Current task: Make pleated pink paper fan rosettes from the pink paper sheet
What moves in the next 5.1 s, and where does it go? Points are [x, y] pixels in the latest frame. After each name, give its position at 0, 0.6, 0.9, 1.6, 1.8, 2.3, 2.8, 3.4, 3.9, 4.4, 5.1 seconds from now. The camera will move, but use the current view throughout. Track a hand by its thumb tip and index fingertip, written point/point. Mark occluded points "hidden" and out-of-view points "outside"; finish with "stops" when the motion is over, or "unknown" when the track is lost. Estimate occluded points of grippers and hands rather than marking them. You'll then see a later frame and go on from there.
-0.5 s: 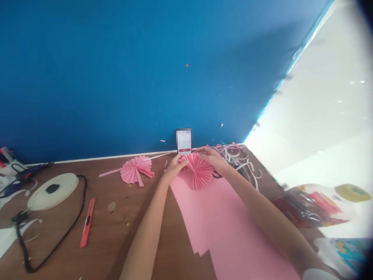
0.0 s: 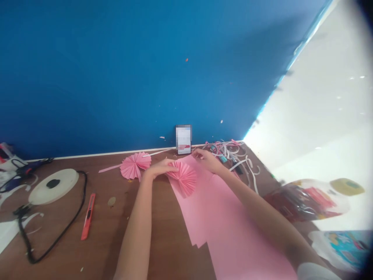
pleated pink paper fan: [184, 177] [179, 180] [173, 185] [193, 200] stops
black-handled scissors: [214, 168] [214, 168] [213, 167] [212, 165] [212, 165] [210, 165] [215, 160] [209, 148] [210, 139] [192, 152] [204, 141]
small pink paper piece: hidden hidden hidden [190, 160] [190, 160] [191, 161] [192, 158] [186, 148] [178, 172] [186, 178] [188, 158]
left hand: [177, 171]/[178, 165] [173, 170]/[174, 164] [170, 171]/[175, 165] [195, 170]/[196, 170] [192, 171]/[193, 162] [190, 170]/[191, 163] [184, 160]/[185, 160] [171, 150]/[172, 152] [172, 156]/[170, 158] [174, 157]/[176, 157] [171, 147]/[177, 146]
right hand: [197, 160]/[192, 158] [200, 178]/[196, 174] [195, 173]/[192, 162] [212, 168]/[212, 163] [218, 170]/[211, 161] [219, 169]/[209, 158] [224, 167]/[216, 159] [206, 149]/[208, 147] [208, 139]/[207, 140] [189, 160]/[194, 151] [201, 148]/[207, 133]

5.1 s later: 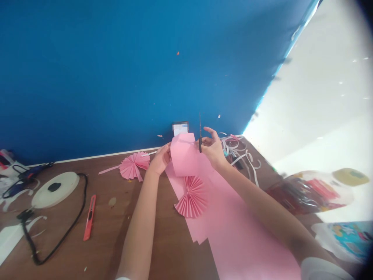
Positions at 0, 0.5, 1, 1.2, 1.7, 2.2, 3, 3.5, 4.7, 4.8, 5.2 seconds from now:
black-handled scissors: [200, 137] [200, 138] [200, 140] [201, 138] [196, 144] [194, 147] [193, 153] stops
small pink paper piece: [185, 156] [186, 158] [188, 162] [188, 162] [182, 163] [176, 151] stops
left hand: [168, 145]/[175, 144] [178, 149]/[180, 147] [180, 151]/[181, 150] [181, 152]/[184, 150] [183, 155]/[183, 153] [173, 148]/[174, 145] [175, 150]/[173, 147] stops
right hand: [198, 144]/[205, 129] [198, 145]/[202, 132] [199, 148]/[203, 141] [200, 146]/[204, 137] [195, 150]/[197, 141] [195, 152]/[193, 148] [193, 158]/[190, 153] stops

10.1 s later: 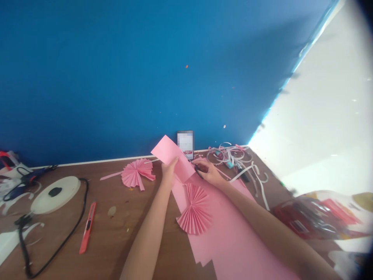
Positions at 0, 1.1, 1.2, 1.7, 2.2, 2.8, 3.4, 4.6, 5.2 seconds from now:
small pink paper piece: [173, 159] [174, 159] [174, 159] [178, 161] [178, 161] [181, 163] [183, 164] [186, 165] [187, 167]
left hand: [177, 159]/[172, 155] [178, 159]/[172, 155] [178, 159]/[172, 156] [181, 161]/[177, 156] [181, 161]/[177, 156] [185, 164]/[181, 157] [187, 166]/[181, 160] [189, 168]/[185, 159] [190, 169]/[187, 161]
right hand: [196, 170]/[192, 164] [197, 171]/[192, 165] [196, 172]/[192, 166] [198, 170]/[193, 164] [198, 170]/[193, 164] [199, 169]/[195, 163] [198, 168]/[195, 162] [199, 167]/[196, 160] [200, 166]/[197, 159]

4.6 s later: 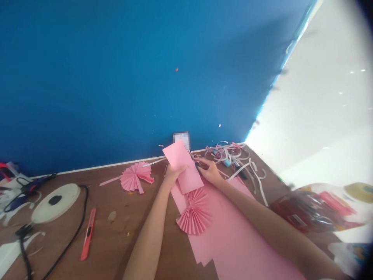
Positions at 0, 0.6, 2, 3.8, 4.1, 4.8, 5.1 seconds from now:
black-handled scissors: [198, 164] [198, 164] [210, 150] [205, 151] [200, 152] [198, 153] [198, 158]
small pink paper piece: [183, 166] [185, 168] [184, 167] [180, 161] [180, 161] [180, 162] [174, 158]
right hand: [196, 167]/[193, 160] [197, 166]/[194, 159] [205, 157]/[212, 149] [205, 157]/[208, 150] [202, 159]/[202, 152] [198, 161]/[196, 154] [201, 164]/[198, 158]

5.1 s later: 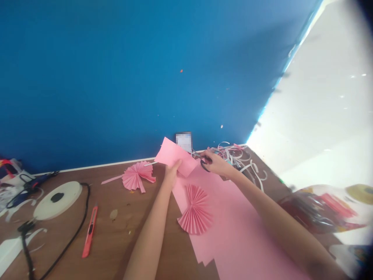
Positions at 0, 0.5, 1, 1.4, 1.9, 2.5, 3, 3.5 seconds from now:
right hand: [203, 163]/[200, 158] [205, 168]/[202, 162] [203, 169]/[201, 166] [201, 170]/[199, 167] [201, 170]/[200, 167] [201, 169]/[201, 168] stops

